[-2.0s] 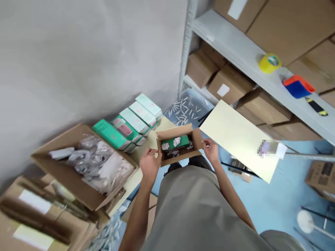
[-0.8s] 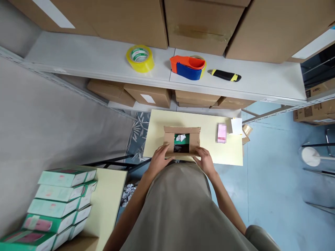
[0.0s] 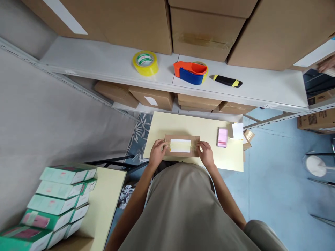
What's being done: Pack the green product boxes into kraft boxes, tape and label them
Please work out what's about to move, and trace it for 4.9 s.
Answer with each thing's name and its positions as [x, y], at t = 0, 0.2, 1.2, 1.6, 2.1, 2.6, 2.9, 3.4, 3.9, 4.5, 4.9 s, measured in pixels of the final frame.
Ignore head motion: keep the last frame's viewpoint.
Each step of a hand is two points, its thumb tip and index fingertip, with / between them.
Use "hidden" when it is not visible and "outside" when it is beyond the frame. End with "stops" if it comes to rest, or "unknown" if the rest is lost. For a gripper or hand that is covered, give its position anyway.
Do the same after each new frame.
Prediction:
orange and blue tape dispenser: [191, 73] [191, 73] [186, 72] [186, 75] [183, 141] [181, 159] [183, 157] [183, 156] [190, 145] [187, 147] [186, 146]
left hand: [166, 146]/[168, 143] [166, 145]/[168, 143] [178, 95]/[182, 96] [172, 106]/[176, 105] [177, 155]/[176, 154] [169, 152]/[171, 153] [170, 151]/[172, 153] [171, 152]/[172, 153] [159, 143]/[160, 145] [162, 145]/[163, 147] [163, 144]/[164, 146]
right hand: [198, 147]/[195, 147] [198, 146]/[195, 147] [186, 82]/[187, 73] [188, 84]/[190, 75] [178, 150]/[178, 147] [182, 167]/[183, 161] [186, 166]/[186, 161] [181, 159]/[187, 159] [185, 148]/[193, 149] [180, 149]/[186, 147] [179, 148]/[186, 148]

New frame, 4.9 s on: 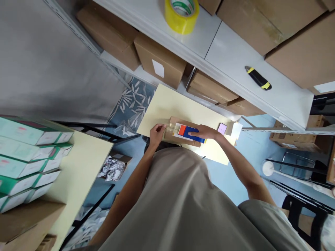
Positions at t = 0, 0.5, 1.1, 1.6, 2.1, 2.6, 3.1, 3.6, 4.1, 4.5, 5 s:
small kraft cardboard box: [185, 132] [185, 132] [185, 132] [185, 132] [185, 132] [185, 132] [187, 129] [186, 131] [193, 118] [189, 124] [191, 122]
orange and blue tape dispenser: [192, 133] [191, 134] [224, 144] [209, 140] [219, 113] [228, 54] [232, 57] stops
left hand: [166, 125]/[165, 127] [172, 126]/[167, 126] [173, 125]/[168, 126] [173, 125]/[168, 126] [198, 114]/[197, 110] [218, 97]/[222, 80] [176, 130]/[170, 123] [173, 126]/[170, 124] [172, 129]/[172, 124] [171, 135]/[171, 128] [172, 138]/[169, 133]
right hand: [187, 134]/[192, 135] [186, 137]/[194, 137] [218, 146]/[225, 148] [210, 142]/[212, 141] [223, 118]/[225, 119] [234, 60]/[237, 53] [194, 132]/[205, 124] [202, 132]/[201, 129] [205, 133]/[205, 128] [200, 138]/[200, 135] [203, 143]/[201, 143]

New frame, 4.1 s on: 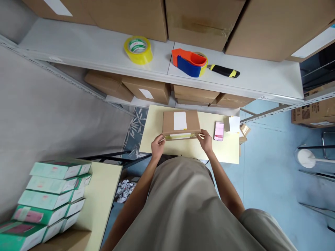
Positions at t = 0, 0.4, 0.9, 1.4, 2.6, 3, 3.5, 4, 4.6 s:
white shipping label: [234, 124] [234, 124] [234, 124] [234, 124] [239, 119] [200, 129] [171, 128] [168, 138] [168, 131]
left hand: [166, 139]/[165, 135] [168, 145]/[167, 139] [166, 148]/[164, 144] [188, 164]/[188, 161] [221, 135]/[216, 134] [199, 132]/[196, 134] [167, 132]/[168, 133] [162, 134]/[164, 134] [170, 141]/[174, 138]
right hand: [198, 134]/[198, 130] [197, 142]/[197, 138] [200, 145]/[199, 145] [216, 166]/[217, 169] [233, 129]/[230, 128] [218, 128]/[214, 126] [200, 124]/[197, 124] [175, 136]/[181, 141] [172, 139]/[173, 138]

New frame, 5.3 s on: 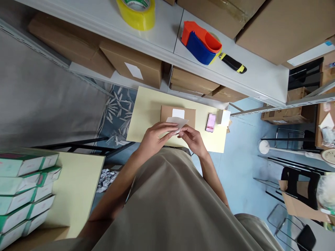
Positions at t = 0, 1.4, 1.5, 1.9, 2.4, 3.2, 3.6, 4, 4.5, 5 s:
white shipping label: [177, 124] [175, 131] [175, 132] [173, 136] [173, 137] [141, 128] [67, 166] [93, 139] [174, 123] [166, 139]
white label backing paper: hidden hidden hidden hidden hidden [168, 127] [148, 114] hidden hidden hidden
left hand: [175, 133]/[180, 129] [174, 134]/[178, 131] [174, 134]/[178, 132] [174, 136]/[178, 134] [175, 137]/[178, 136] [129, 130]/[129, 133] [65, 170]/[65, 175] [116, 147]/[117, 144] [164, 138]/[166, 136] [169, 133]/[165, 128]
right hand: [180, 133]/[177, 134] [177, 132]/[176, 134] [177, 133]/[176, 134] [176, 135]/[176, 137] [176, 136]/[176, 138] [181, 130]/[184, 132] [151, 110]/[152, 112] [129, 111]/[130, 113] [179, 124]/[180, 125] [172, 146]/[169, 147]

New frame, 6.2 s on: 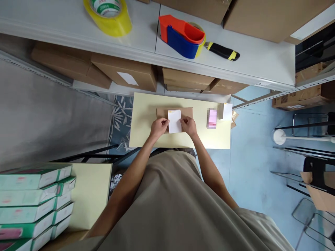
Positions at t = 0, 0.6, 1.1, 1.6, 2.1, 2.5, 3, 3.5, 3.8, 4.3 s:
small kraft cardboard box: [175, 119] [175, 119] [175, 119] [175, 119] [175, 119] [175, 119] [175, 119] [175, 119] [175, 119] [186, 135]
left hand: [169, 121]/[169, 123] [168, 119]/[169, 121] [169, 119]/[169, 121] [169, 119]/[169, 120] [169, 118]/[169, 121] [169, 119]/[169, 120] [167, 121]/[167, 118] [163, 122]/[164, 118] [154, 130]/[152, 127] [167, 133]/[167, 132]
right hand: [181, 119]/[181, 121] [180, 118]/[180, 119] [181, 118]/[181, 119] [181, 118]/[181, 119] [167, 135]/[172, 123] [170, 124]/[173, 114] [169, 123]/[170, 113] [170, 141]/[172, 129] [186, 137]/[195, 128] [206, 139]/[205, 130]

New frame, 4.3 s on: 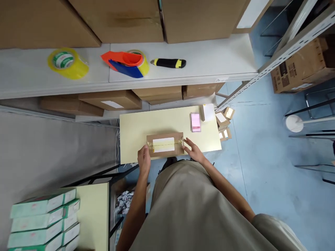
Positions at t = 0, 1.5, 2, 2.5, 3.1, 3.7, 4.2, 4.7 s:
small kraft cardboard box: [165, 144] [239, 147] [226, 141] [228, 137] [228, 137] hidden hidden hidden
left hand: [144, 147]/[148, 145] [235, 146]/[231, 143] unknown
right hand: [182, 145]/[183, 136] [250, 148]/[249, 149] [235, 135]/[235, 134] [233, 133]/[232, 133] [179, 148]/[177, 139] outside/[67, 240] outside outside

